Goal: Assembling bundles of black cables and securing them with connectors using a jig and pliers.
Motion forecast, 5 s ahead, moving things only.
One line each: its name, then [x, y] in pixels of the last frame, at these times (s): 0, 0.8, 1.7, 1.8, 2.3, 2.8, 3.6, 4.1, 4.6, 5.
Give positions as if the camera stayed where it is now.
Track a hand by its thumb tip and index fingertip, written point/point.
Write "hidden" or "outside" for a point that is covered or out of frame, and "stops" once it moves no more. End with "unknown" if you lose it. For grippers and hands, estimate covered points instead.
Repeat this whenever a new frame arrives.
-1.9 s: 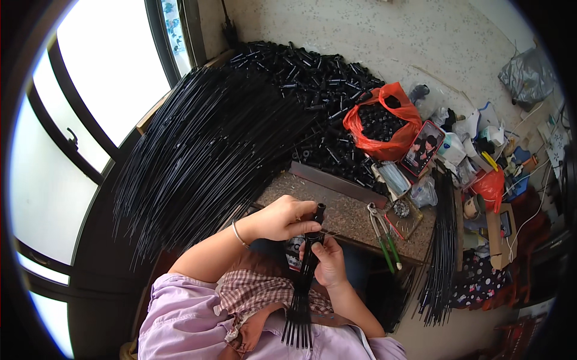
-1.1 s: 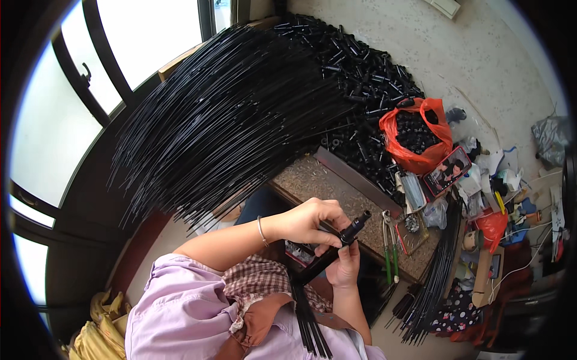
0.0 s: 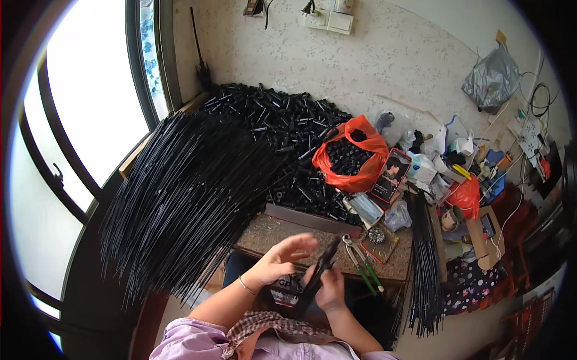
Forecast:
bundle of black rods with tube connector: [316, 277] [290, 281] [294, 249] [302, 260] [274, 285] [269, 252] [263, 257] [256, 251] [256, 253] [256, 238]
green-handled pliers: [360, 261] [360, 261] [360, 261] [360, 261] [358, 257] [336, 276] [341, 271] [334, 277] [324, 297] [330, 278]
left hand: [303, 283]/[316, 258] [298, 298]/[309, 277] [315, 274]/[312, 264] [319, 278]/[318, 265] [303, 306]/[298, 294] [309, 302]/[299, 230] [298, 314]/[293, 250] [285, 318]/[291, 251] [282, 318]/[289, 254] [289, 304]/[286, 248]
right hand: [323, 281]/[323, 278] [305, 294]/[313, 283] [311, 276]/[319, 264] [318, 281]/[325, 273] [358, 291]/[364, 276] [350, 325]/[355, 320] [337, 313]/[340, 297] [322, 323]/[327, 310] [312, 337]/[308, 334] [319, 312]/[331, 288]

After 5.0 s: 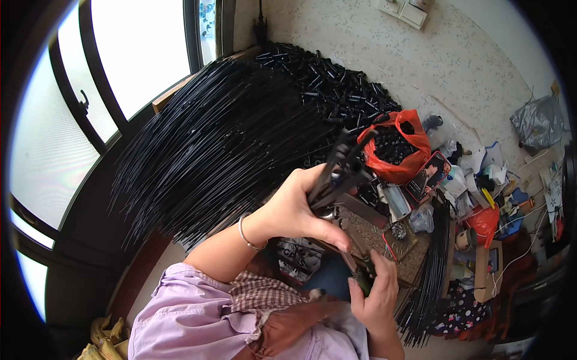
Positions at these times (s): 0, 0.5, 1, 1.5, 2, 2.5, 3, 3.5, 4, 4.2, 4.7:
bundle of black rods with tube connector: [331, 184] [335, 193] [327, 197] [338, 183] [334, 191] [351, 193] [351, 175] [293, 181] [291, 249] [271, 296] [250, 308]
green-handled pliers: [353, 256] [348, 266] [351, 256] [357, 253] [389, 240] [357, 270] [354, 256] [382, 265] [395, 276] [403, 327] [387, 274]
left hand: [351, 267]/[359, 204] [359, 260]/[357, 219] [369, 248]/[362, 217] [366, 232]/[357, 198] [351, 236]/[349, 222] [371, 224]/[368, 209] [377, 211]/[368, 207] [329, 249]/[326, 202] [305, 287]/[326, 269] [280, 322]/[295, 321] outside
right hand: [357, 286]/[380, 261] [352, 298]/[341, 268] [336, 280]/[342, 273] [355, 295]/[363, 276] [407, 281]/[410, 276] [364, 308]/[351, 304] [349, 309]/[342, 283] [383, 279]/[391, 262] [380, 321]/[379, 305] outside/[383, 341] unknown

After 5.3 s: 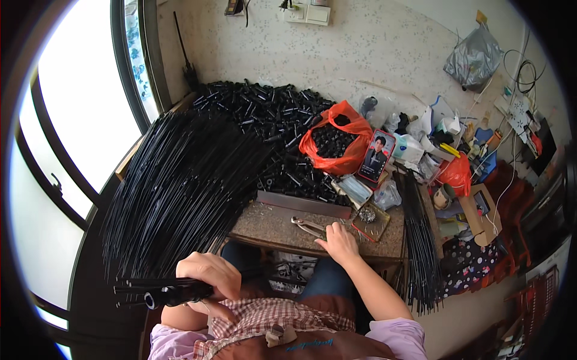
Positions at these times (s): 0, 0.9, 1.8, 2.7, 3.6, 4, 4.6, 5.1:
bundle of black rods with tube connector: [189, 292] [248, 228] [242, 258] [241, 243] [234, 220] [234, 225] [242, 227] [288, 217]
green-handled pliers: [317, 230] [318, 230] [318, 230] [308, 254] [293, 273] [293, 280] [294, 270] [307, 264]
left hand: [236, 328]/[236, 304] [272, 260]/[274, 244] [275, 267]/[269, 259] [273, 276]/[275, 222] [254, 268]/[267, 215] [256, 267]/[263, 226] [276, 265]/[272, 233] [316, 239]/[310, 224]
right hand: [322, 249]/[336, 239] outside [349, 300]/[345, 296] [318, 283]/[316, 273] [302, 301]/[295, 294] [305, 302]/[299, 302] [294, 298]/[286, 279] [298, 289]/[297, 284]

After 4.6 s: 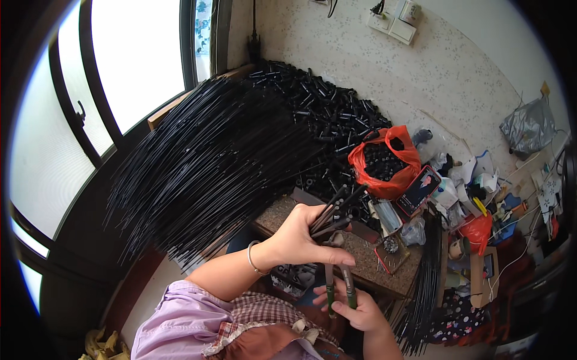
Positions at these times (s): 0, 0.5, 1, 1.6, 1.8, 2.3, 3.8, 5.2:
bundle of black rods with tube connector: [326, 223] [363, 224] [361, 211] [362, 213] [360, 228] [365, 250] [326, 235] [301, 240]
green-handled pliers: [339, 277] [342, 275] [411, 225] [391, 233] [404, 229] [417, 255] [347, 283] [368, 257]
left hand: [356, 275]/[356, 239] [384, 256]/[381, 238] [382, 244]/[381, 219] [383, 245]/[382, 225] [379, 259]/[381, 239] [387, 284]/[389, 242] [347, 260]/[342, 243] [209, 170]/[223, 190]
right hand: [341, 309]/[334, 285] [335, 297]/[335, 292] [416, 243]/[420, 239] [413, 246]/[415, 239] [413, 248]/[418, 240] [379, 271]/[391, 263] [353, 313]/[355, 294] [377, 289]/[392, 273]

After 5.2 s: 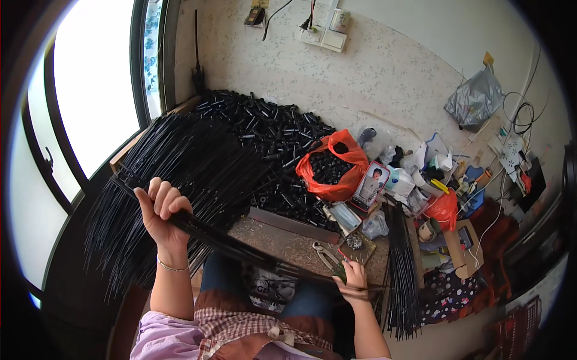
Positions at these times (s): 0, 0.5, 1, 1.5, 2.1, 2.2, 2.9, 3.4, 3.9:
bundle of black rods with tube connector: [236, 249] [310, 281] [308, 250] [327, 228] [332, 235] [330, 236] [319, 243] [270, 269] [269, 291]
small black ring connector: hidden hidden hidden hidden hidden hidden [339, 199] [296, 246] [292, 268]
left hand: [155, 203]/[168, 218] [278, 288]/[288, 301] [323, 247]/[328, 229] [345, 188]/[344, 186] [339, 165]/[340, 165] [338, 163]/[339, 164] [337, 198]/[345, 197] [292, 250]/[298, 245] [289, 267]/[296, 267]
right hand: [339, 287]/[350, 269] [411, 278]/[390, 266] [339, 245]/[335, 236] [366, 215]/[363, 212] [371, 214]/[369, 212] [370, 216]/[367, 214] [357, 226]/[352, 223] [309, 264]/[310, 254] [305, 286]/[312, 278]

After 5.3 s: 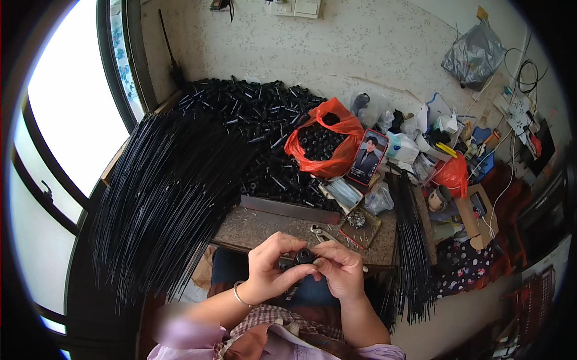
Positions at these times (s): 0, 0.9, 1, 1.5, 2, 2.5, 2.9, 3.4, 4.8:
bundle of black rods with tube connector: [288, 266] [343, 299] [335, 299] [217, 274] hidden hidden hidden [202, 256] [223, 257]
green-handled pliers: [326, 239] [326, 239] [326, 239] [326, 239] [301, 264] [309, 273] [308, 274] [295, 272] [299, 283]
small black ring connector: [304, 256] [350, 272] [341, 270] [217, 263] hidden hidden hidden [204, 244] [221, 247]
left hand: [317, 276]/[309, 255] [359, 289]/[361, 286] [353, 287]/[352, 282] [240, 291]/[240, 289] [198, 222]/[233, 225] [207, 249]/[237, 236] [207, 254]/[232, 235] [226, 257]/[242, 243] [252, 278]/[250, 254]
right hand: [320, 272]/[318, 264] [364, 289]/[378, 276] [358, 291]/[368, 284] [328, 285]/[331, 269] [275, 310]/[282, 304] [301, 334]/[302, 323] [302, 331]/[305, 321] [284, 313]/[284, 293] [268, 315]/[261, 295]

